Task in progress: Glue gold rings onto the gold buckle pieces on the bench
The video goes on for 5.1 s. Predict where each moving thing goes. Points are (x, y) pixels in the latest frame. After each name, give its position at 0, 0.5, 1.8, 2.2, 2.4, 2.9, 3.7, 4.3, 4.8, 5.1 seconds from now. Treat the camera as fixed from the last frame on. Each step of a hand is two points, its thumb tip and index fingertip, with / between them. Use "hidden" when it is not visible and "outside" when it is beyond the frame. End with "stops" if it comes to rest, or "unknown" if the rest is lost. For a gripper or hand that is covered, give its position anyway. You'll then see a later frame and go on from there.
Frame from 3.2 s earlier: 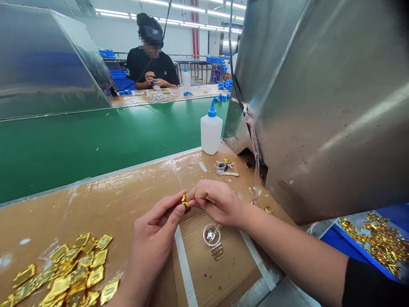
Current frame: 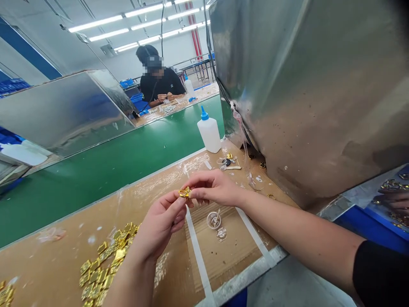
gold buckle piece with ring: (185, 194) (186, 188) (160, 179) stops
gold buckle piece: hidden hidden hidden hidden (156, 215) (196, 194) (203, 196) (202, 196) (201, 196) (197, 194)
thin glue applicator stick: (217, 216) (217, 216) (217, 216) (217, 216) (214, 217) (212, 213) (205, 191) (207, 194) (206, 195) (210, 203)
left hand: (188, 194)/(189, 201) (187, 194)/(187, 188) (157, 184)/(160, 186) (146, 228)/(140, 233) (160, 217)/(155, 219) (196, 192)/(198, 192) (206, 198)/(208, 189) (205, 200)/(207, 189) (206, 199)/(206, 188) (202, 196)/(200, 186)
right hand: (187, 196)/(182, 192) (187, 188)/(182, 188) (200, 190)/(203, 192) (213, 216)/(231, 215) (210, 215)/(225, 215) (212, 212)/(227, 209) (204, 185)/(219, 192) (206, 187)/(221, 192) (207, 188)/(223, 194) (207, 222)/(228, 215)

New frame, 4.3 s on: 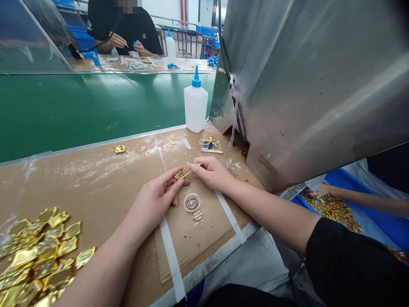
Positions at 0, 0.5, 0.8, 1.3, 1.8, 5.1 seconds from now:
gold buckle piece: (180, 177) (178, 176) (173, 173) (172, 172) (174, 173) (169, 170)
thin glue applicator stick: (187, 173) (187, 174) (192, 184) (199, 201) stops
left hand: (185, 180)/(185, 169) (185, 179)/(184, 168) (183, 175)/(177, 165) (180, 177)/(177, 168) (183, 179)/(178, 164) (183, 174)/(168, 164)
right hand: (188, 165)/(203, 173) (190, 166)/(207, 175) (186, 205)/(208, 197) (244, 192)/(244, 192) (243, 191)/(242, 195) outside/(380, 161)

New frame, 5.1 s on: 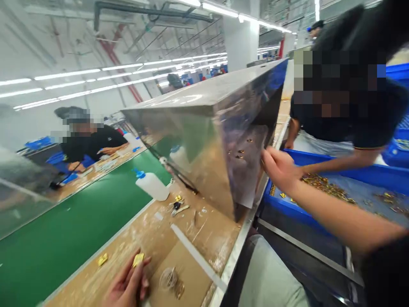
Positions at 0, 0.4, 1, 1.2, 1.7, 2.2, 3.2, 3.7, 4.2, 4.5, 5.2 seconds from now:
gold buckle piece: (138, 259) (127, 268) (129, 263) (128, 264) (128, 263) (129, 264) (134, 263) (129, 263) (116, 267) (108, 273) (83, 283)
gold ring: hidden hidden (153, 251) (154, 251) (132, 254) (133, 254) (131, 262) (131, 261) (119, 272) (110, 279) hidden
left hand: (146, 259)/(142, 250) (135, 267)/(134, 253) (133, 263)/(136, 251) (133, 262)/(134, 251) (133, 266)/(130, 252) (134, 265)/(131, 252) (139, 262)/(136, 252) (136, 263)/(133, 252) (121, 272)/(119, 261) (113, 272)/(111, 268) (94, 277)/(92, 277)
right hand: (253, 156)/(259, 172) (146, 250)/(159, 243) (153, 252)/(153, 247) (153, 252)/(154, 249) (127, 255)/(140, 254) (129, 255)/(140, 256) (132, 261)/(135, 260) (132, 264)/(134, 266) (128, 268)/(115, 262) (131, 264)/(118, 264) (143, 243)/(129, 253)

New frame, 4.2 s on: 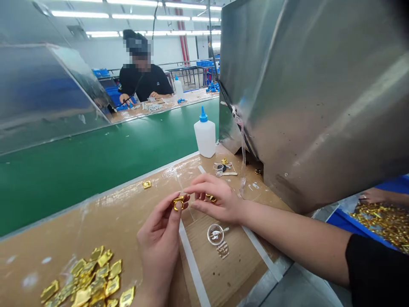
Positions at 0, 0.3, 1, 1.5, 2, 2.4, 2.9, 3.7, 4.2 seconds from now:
gold buckle piece: (179, 200) (171, 202) (136, 196) (134, 199) stops
gold buckle piece: hidden hidden hidden hidden hidden (189, 204) (198, 210) stops
thin glue applicator stick: (222, 231) (222, 231) (222, 231) (222, 231) (217, 229) (214, 228) (203, 201) (203, 201) (213, 228)
left hand: (181, 206)/(179, 195) (174, 202)/(171, 197) (144, 196)/(140, 195) (111, 256)/(104, 255) (116, 249)/(113, 257) (194, 199)/(193, 195) (206, 214)/(200, 204) stops
right hand: (193, 207)/(183, 194) (197, 204)/(185, 198) (206, 189)/(193, 192) (219, 227)/(238, 216) (213, 233)/(226, 229) (218, 227)/(228, 224) (207, 192)/(218, 197) (204, 196)/(215, 198) (216, 225)/(226, 220)

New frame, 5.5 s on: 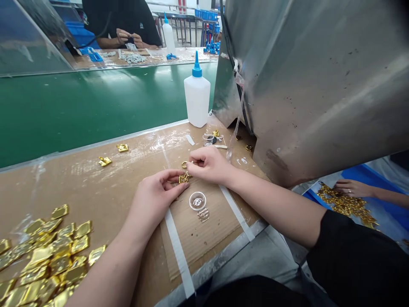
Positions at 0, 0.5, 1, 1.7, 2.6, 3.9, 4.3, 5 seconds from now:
gold buckle piece: (183, 178) (168, 169) (166, 169) (169, 167) (169, 168) (162, 163) (146, 157) (122, 167)
gold ring: (185, 165) (185, 165) (183, 151) (187, 140) (177, 158) (168, 161) (147, 167) hidden
thin glue applicator stick: (187, 171) (196, 192) stops
left hand: (189, 183)/(185, 176) (178, 172)/(171, 162) (177, 171)/(171, 162) (180, 169)/(172, 161) (180, 169)/(175, 163) (170, 166)/(167, 155) (149, 165)/(146, 154) (130, 165)/(130, 163)
right hand: (189, 164)/(203, 167) (182, 167)/(197, 173) (179, 155)/(187, 155) (189, 139)/(196, 147) (175, 168)/(182, 156) (166, 173)/(173, 168) (176, 160)/(173, 155) (185, 160)/(173, 162)

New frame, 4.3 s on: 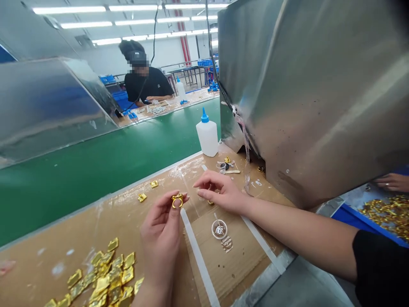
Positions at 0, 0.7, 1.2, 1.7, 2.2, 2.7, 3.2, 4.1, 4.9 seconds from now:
gold buckle piece: (178, 198) (157, 203) stops
gold buckle piece: hidden hidden hidden hidden (197, 202) (201, 204) (200, 204) (201, 203) (188, 199)
thin glue applicator stick: (217, 221) (217, 221) (217, 221) (216, 218) (216, 214) (203, 197) (203, 196) (205, 196) (217, 221)
left hand: (178, 201)/(175, 192) (161, 200)/(161, 197) (122, 238)/(113, 241) (163, 210)/(155, 212) (206, 203)/(200, 193) (209, 207)/(203, 194) (210, 208)/(204, 195) (211, 208)/(205, 197) (198, 199)/(189, 189)
right hand: (197, 194)/(194, 189) (204, 191)/(194, 194) (209, 217)/(226, 210) (213, 226)/(226, 221) (211, 207)/(225, 203) (204, 189)/(215, 195) (203, 191)/(213, 197) (204, 192)/(217, 197) (210, 205)/(211, 202)

